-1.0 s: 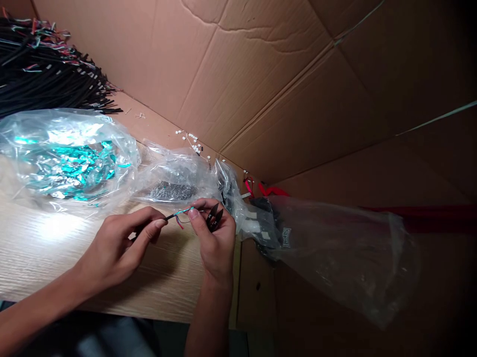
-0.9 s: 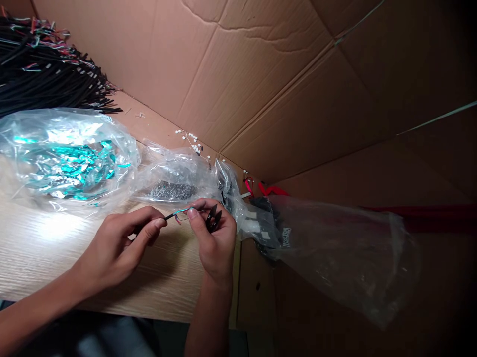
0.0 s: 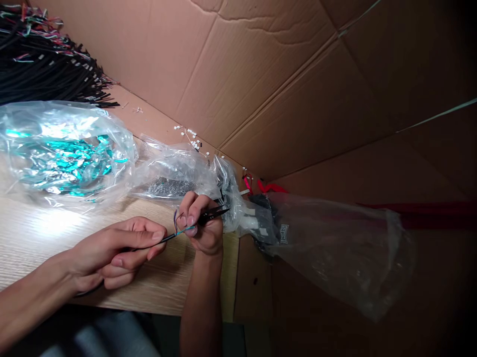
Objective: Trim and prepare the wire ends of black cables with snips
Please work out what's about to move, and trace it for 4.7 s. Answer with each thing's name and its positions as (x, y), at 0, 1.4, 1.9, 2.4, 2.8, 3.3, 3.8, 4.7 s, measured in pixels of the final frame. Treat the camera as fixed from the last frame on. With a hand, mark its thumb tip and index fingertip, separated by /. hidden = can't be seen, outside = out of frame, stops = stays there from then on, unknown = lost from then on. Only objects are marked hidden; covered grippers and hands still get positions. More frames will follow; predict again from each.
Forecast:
black cable with stripped wire end: (168, 238) (170, 224) (164, 229) (171, 221) (171, 233) (167, 244) (174, 237) (171, 256)
black thread snips: (211, 214) (210, 212) (213, 214) (217, 216) (217, 212) (224, 213) (223, 213) (239, 250)
left hand: (164, 236)/(153, 250) (161, 236)/(169, 238) (157, 227)/(144, 262) (152, 241)/(162, 223) (163, 246)/(170, 253) (155, 242)/(149, 269) (173, 235)/(161, 274) (165, 261)/(150, 302)
right hand: (178, 231)/(194, 224) (181, 209)/(190, 213) (178, 212)/(193, 216) (190, 208)/(195, 214) (184, 211)/(194, 213) (180, 214)/(198, 223) (179, 217)/(200, 221) (184, 227)/(195, 234)

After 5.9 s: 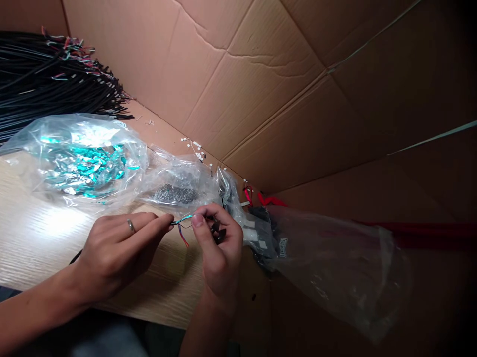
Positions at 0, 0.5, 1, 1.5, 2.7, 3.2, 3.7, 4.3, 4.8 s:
black cable with stripped wire end: (174, 223) (177, 223) (173, 228) (171, 243) (170, 236) (153, 213) (153, 215) (163, 224) (158, 231)
black thread snips: (218, 233) (223, 236) (223, 244) (223, 261) (213, 235) (216, 244) (219, 252) (204, 223) (201, 225)
left hand: (153, 228)/(177, 216) (152, 233)/(173, 218) (155, 234)/(169, 224) (166, 240)/(154, 264) (169, 234)/(155, 265) (150, 212)/(139, 240) (154, 216)/(146, 237) (158, 231)/(154, 246) (156, 231)/(141, 259)
right hand: (196, 213)/(194, 220) (198, 217)/(197, 222) (197, 223)/(195, 233) (198, 230)/(197, 240) (178, 227)/(187, 224) unknown

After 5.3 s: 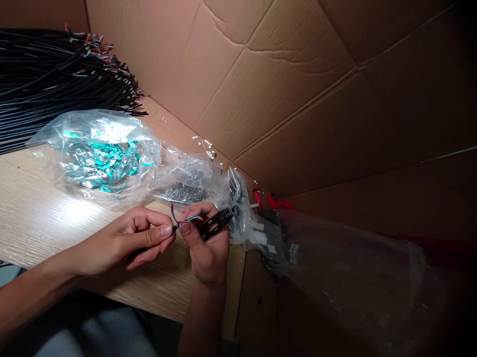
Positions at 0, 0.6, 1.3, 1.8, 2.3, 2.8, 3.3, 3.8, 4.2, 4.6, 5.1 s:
black cable with stripped wire end: (175, 228) (175, 229) (178, 235) (175, 228) (177, 227) (175, 227) (175, 227) (177, 230) (175, 225) (176, 223) (172, 214)
black thread snips: (215, 225) (218, 224) (221, 226) (221, 231) (221, 245) (222, 240) (220, 239) (208, 249) (218, 245) (212, 240) (222, 237)
left hand: (170, 228)/(159, 254) (174, 231)/(160, 256) (166, 237)/(163, 253) (167, 234)/(162, 248) (158, 238)/(174, 228) (158, 237)/(173, 229) (159, 236)/(171, 228) (160, 237)/(173, 227) (163, 233)/(171, 227) (162, 229)/(175, 221) (162, 220)/(172, 214)
right hand: (181, 221)/(190, 218) (185, 220)/(193, 218) (186, 230)/(198, 230) (189, 217)/(196, 220) (195, 216)/(197, 222) (192, 218)/(197, 222) (191, 217)/(197, 221) (188, 226)/(188, 226) (195, 223)/(196, 220) (189, 218)/(189, 215) (195, 219)/(189, 217)

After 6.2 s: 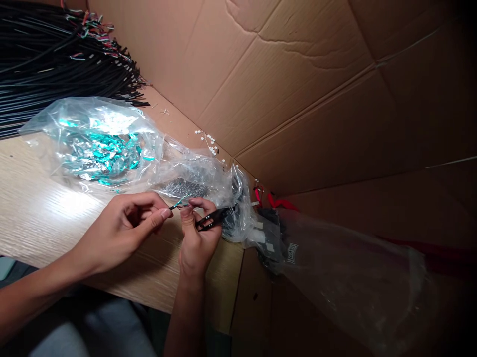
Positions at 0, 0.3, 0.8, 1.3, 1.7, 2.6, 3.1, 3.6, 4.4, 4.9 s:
black cable with stripped wire end: (171, 208) (172, 208) (173, 210) (171, 208) (167, 204) (127, 175) (118, 168) (118, 167) (110, 160) (110, 159)
black thread snips: (212, 219) (211, 232) (202, 232) (199, 233) (193, 225) (156, 178) (148, 171) (143, 170) (134, 168) (132, 165)
left hand: (173, 210)/(169, 227) (168, 214)/(168, 221) (166, 214)/(168, 219) (165, 213)/(167, 218) (162, 212)/(163, 218) (120, 181)/(125, 192) (110, 172)/(115, 185) (110, 170)/(114, 183) (110, 160)/(112, 173) (108, 160)/(113, 170)
right hand: (183, 205)/(188, 204) (187, 205)/(190, 203) (187, 210)/(184, 208) (179, 211)/(180, 208) (176, 203)/(174, 203) (133, 167)/(138, 172) (121, 160)/(128, 172) unknown

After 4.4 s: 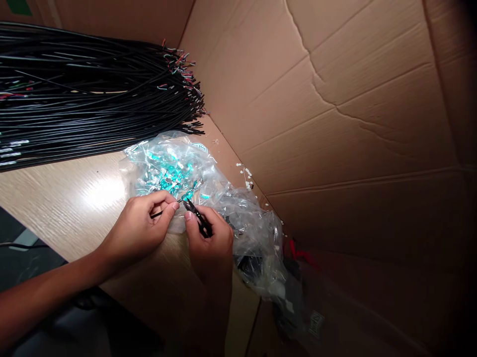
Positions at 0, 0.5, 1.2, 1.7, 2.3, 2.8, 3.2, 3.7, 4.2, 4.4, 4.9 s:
left hand: (179, 205)/(175, 215) (177, 203)/(176, 210) (175, 201)/(170, 214) (175, 201)/(169, 214) (174, 200)/(172, 210) (174, 200)/(174, 209) (173, 202)/(174, 209) stops
right hand: (188, 213)/(185, 210) (186, 208)/(179, 209) (186, 202)/(177, 211) (188, 205)/(180, 207) stops

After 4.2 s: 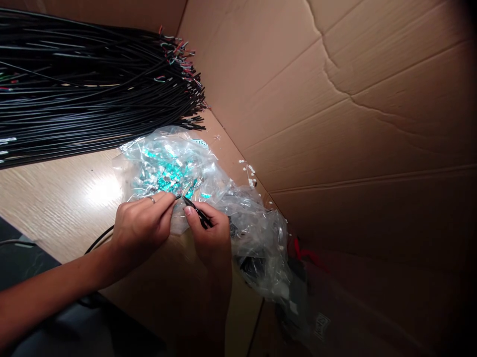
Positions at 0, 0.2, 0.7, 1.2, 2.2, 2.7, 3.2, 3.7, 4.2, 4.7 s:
left hand: (167, 201)/(169, 213) (169, 201)/(169, 214) (169, 204)/(172, 215) (174, 201)/(170, 214) (177, 205)/(176, 213) (178, 204)/(175, 214) (178, 205)/(174, 216) (178, 205)/(174, 215) (182, 204)/(176, 216) (185, 205)/(178, 218)

